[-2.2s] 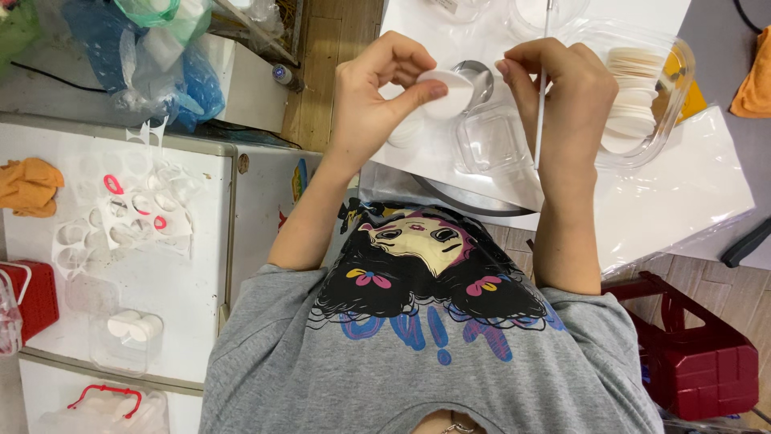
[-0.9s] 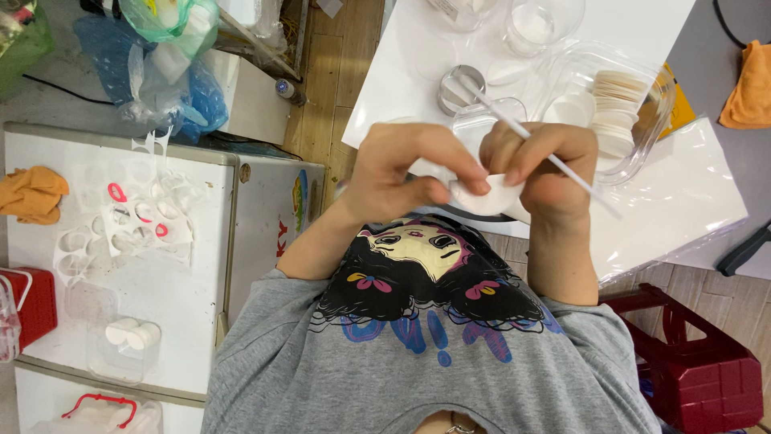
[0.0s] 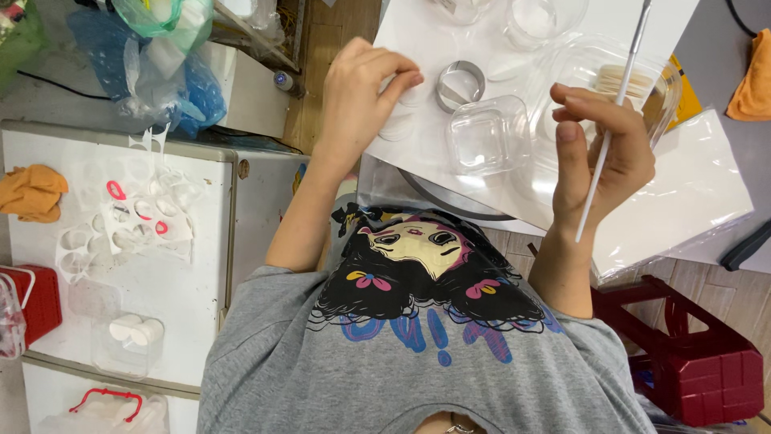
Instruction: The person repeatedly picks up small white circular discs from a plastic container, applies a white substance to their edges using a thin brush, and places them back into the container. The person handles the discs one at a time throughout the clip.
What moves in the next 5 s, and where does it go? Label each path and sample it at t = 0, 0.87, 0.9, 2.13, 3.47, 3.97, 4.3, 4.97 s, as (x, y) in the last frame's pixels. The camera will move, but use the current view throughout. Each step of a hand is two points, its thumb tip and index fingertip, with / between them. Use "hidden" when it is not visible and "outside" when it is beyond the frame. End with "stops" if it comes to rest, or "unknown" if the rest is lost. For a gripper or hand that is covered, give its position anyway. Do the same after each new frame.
thin white brush: (614, 118) (587, 119) (586, 119) (585, 136) (618, 144) (618, 141) (671, 143) (664, 147)
folded white paper disc: (404, 92) hidden hidden hidden (419, 101) (419, 101) (419, 101) hidden
left hand: (420, 81)/(414, 74) (461, 93)/(451, 83) (458, 85)/(448, 75) (402, 89)/(406, 56) unknown
right hand: (565, 117)/(574, 105) (548, 112)/(551, 108) (548, 113)/(550, 108) (579, 132)/(568, 100) (607, 158)/(591, 114) (605, 153)/(586, 115) (641, 140)/(638, 113) (627, 123)/(630, 123)

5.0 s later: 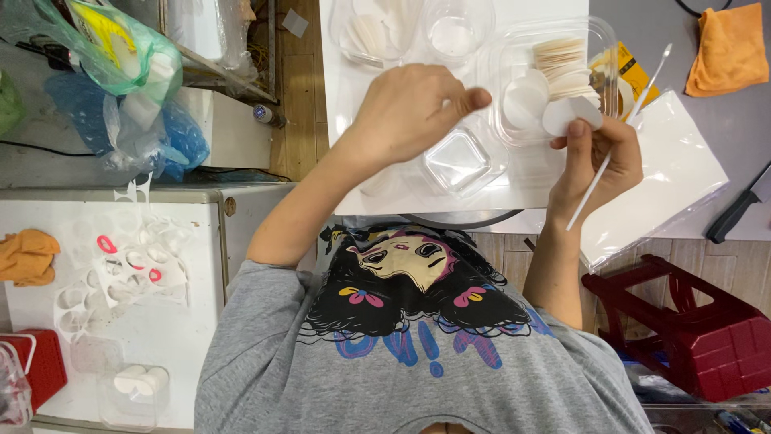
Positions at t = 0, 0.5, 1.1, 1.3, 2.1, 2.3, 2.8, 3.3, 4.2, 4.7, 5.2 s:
thin white brush: (619, 137) (600, 154) (621, 147) (649, 141) (616, 133) (576, 130) (534, 137) (505, 144) (531, 157) (604, 202) (528, 125)
white paper disc: (571, 117) (558, 120) (582, 116) (634, 106) (561, 115) (514, 126) (466, 139) (466, 192) (449, 182) (404, 179) (375, 175)
white paper disc: (525, 100) (525, 100) (525, 100) (534, 92) (524, 85) (506, 114) (466, 139) (466, 192) (449, 182) (404, 179) (375, 175)
left hand: (487, 95)/(443, 116) (467, 89)/(460, 69) (491, 120)/(491, 115) (503, 97)/(504, 86) (522, 77)/(533, 57) (503, 95)/(517, 62) (462, 147)/(470, 93) (428, 206)/(446, 184) (443, 209)/(423, 161) (377, 193)/(402, 155) (341, 186)/(377, 167)
right hand: (581, 118)/(585, 118) (565, 125)/(571, 112) (592, 126)/(591, 119) (640, 118)/(633, 118) (568, 120)/(575, 119) (520, 142)/(532, 129) (495, 147)/(496, 143) (523, 195)/(498, 172) (474, 183)/(491, 165) (566, 198)/(520, 157) (476, 140)/(501, 138)

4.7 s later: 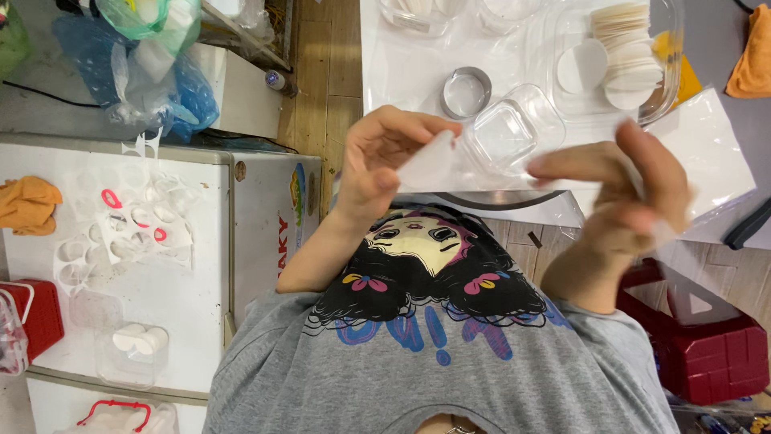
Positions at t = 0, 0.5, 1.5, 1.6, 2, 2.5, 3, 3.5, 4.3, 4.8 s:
thin white brush: (644, 205) (560, 118) (596, 217) (602, 215) (551, 181) (429, 118) (422, 116) (441, 82) (524, 113) (485, 189)
folded white paper disc: hidden hidden (406, 110) (406, 110) hidden hidden hidden (399, 102) (445, 136) (414, 177)
white paper disc: (428, 165) (395, 159) (448, 178) (445, 177) (366, 138) (306, 136) (311, 137) (318, 148) (389, 151) (416, 176)
white paper disc: (428, 165) (396, 159) (447, 178) (444, 177) (364, 138) (303, 136) (308, 137) (315, 148) (387, 151) (414, 176)
left hand: (399, 179)/(426, 139) (360, 168)/(397, 151) (408, 173)/(443, 167) (404, 171)/(442, 165) (326, 152)/(368, 123) (266, 156)/(300, 114) (273, 158)/(305, 117) (283, 167)/(316, 124) (352, 165)/(389, 135) (384, 191)/(414, 152)
right hand: (606, 197)/(553, 150) (501, 130)/(528, 130) (547, 238)/(516, 189) (554, 234)/(527, 183) (479, 174)/(470, 122) (433, 111)/(439, 110) (428, 109)/(436, 107) (431, 91)/(441, 90) (450, 139)/(456, 139) (441, 189)/(434, 188)

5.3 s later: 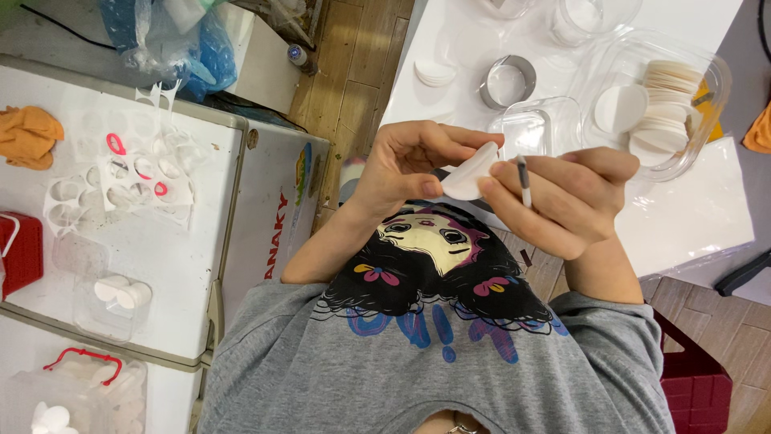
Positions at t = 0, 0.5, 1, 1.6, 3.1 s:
thin white brush: (525, 187) (540, 146) (545, 145) (636, 152) (647, 230)
folded white paper disc: (472, 174) (472, 152) (464, 141) (462, 128) (481, 163)
white paper disc: (470, 172) (472, 152) (463, 141) (460, 128) (480, 163)
white paper disc: (470, 172) (472, 152) (463, 141) (460, 128) (480, 163)
left hand: (438, 185)/(464, 156) (467, 159)/(471, 137) (483, 149)/(477, 144) (446, 127)/(448, 104) (475, 152)/(490, 132)
right hand: (490, 189)/(483, 181) (479, 151)/(494, 149) (482, 149)/(495, 141) (561, 142)/(576, 138) (584, 234)/(557, 199)

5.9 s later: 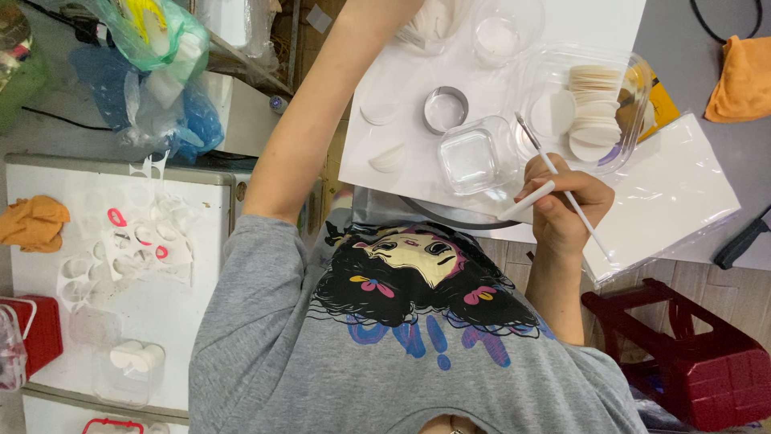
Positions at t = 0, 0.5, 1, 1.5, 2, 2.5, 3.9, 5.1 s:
thin white brush: (564, 187) (566, 186) (583, 157) (565, 143) (562, 144) (562, 144) (542, 148) (632, 98)
folded white paper disc: (526, 200) (528, 199) (524, 153) (496, 120) (496, 122) (496, 124) (490, 158) (538, 78)
white paper disc: (526, 200) (528, 199) (524, 153) (496, 120) (496, 122) (496, 124) (490, 158) (538, 78)
white paper disc: (526, 200) (528, 199) (524, 153) (496, 120) (496, 122) (496, 124) (490, 158) (538, 78)
right hand: (537, 200)/(536, 182) (537, 198)/(538, 181) (533, 152)/(553, 147) (507, 124)/(524, 122) (505, 127)/(521, 125) (505, 125)/(522, 122) (488, 148)/(506, 139) (532, 124)/(538, 110)

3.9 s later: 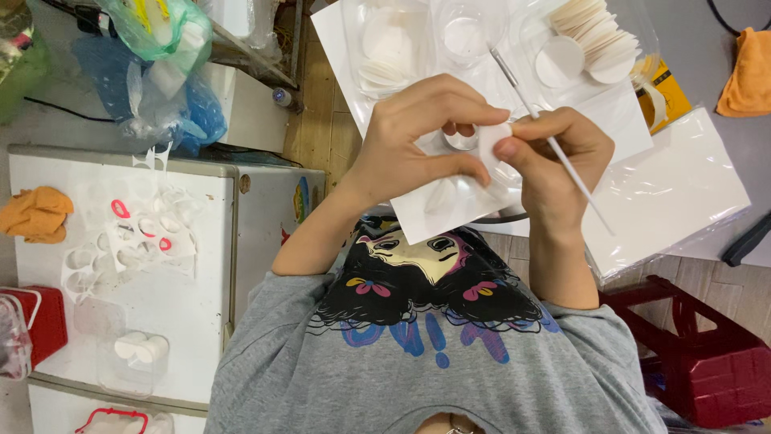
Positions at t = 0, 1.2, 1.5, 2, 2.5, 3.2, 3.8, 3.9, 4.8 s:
thin white brush: (551, 140) (647, 86) (652, 70) (660, 47) (595, 63) (641, 83) (697, 126) (699, 137) (637, 131)
folded white paper disc: (498, 151) (547, 66) hidden hidden hidden hidden hidden hidden hidden
white paper disc: (498, 151) (547, 66) hidden hidden hidden hidden hidden hidden hidden
white paper disc: (498, 151) (547, 66) hidden hidden hidden hidden hidden hidden hidden
white paper disc: hidden hidden hidden hidden hidden (589, 96) (623, 113) (628, 122) (582, 104)
white paper disc: (559, 61) (559, 61) (559, 61) (559, 61) (559, 61) (559, 61) (570, 97) (568, 99) (588, 101)
left hand: (486, 168)/(487, 121) (404, 155)/(410, 144) (406, 177)/(397, 154) (415, 183)/(408, 165) (400, 151)/(394, 127) (400, 144)/(395, 121) (559, 101)/(572, 73) (556, 99)/(570, 72) (576, 88)/(611, 68)
right hand: (495, 140)/(513, 131) (540, 115)/(547, 100) (536, 85)/(541, 68) (568, 67)/(578, 47) (571, 90)/(583, 65) (596, 89)/(612, 68) (649, 100)/(662, 103) (649, 114)/(663, 119) (593, 121)/(604, 112)

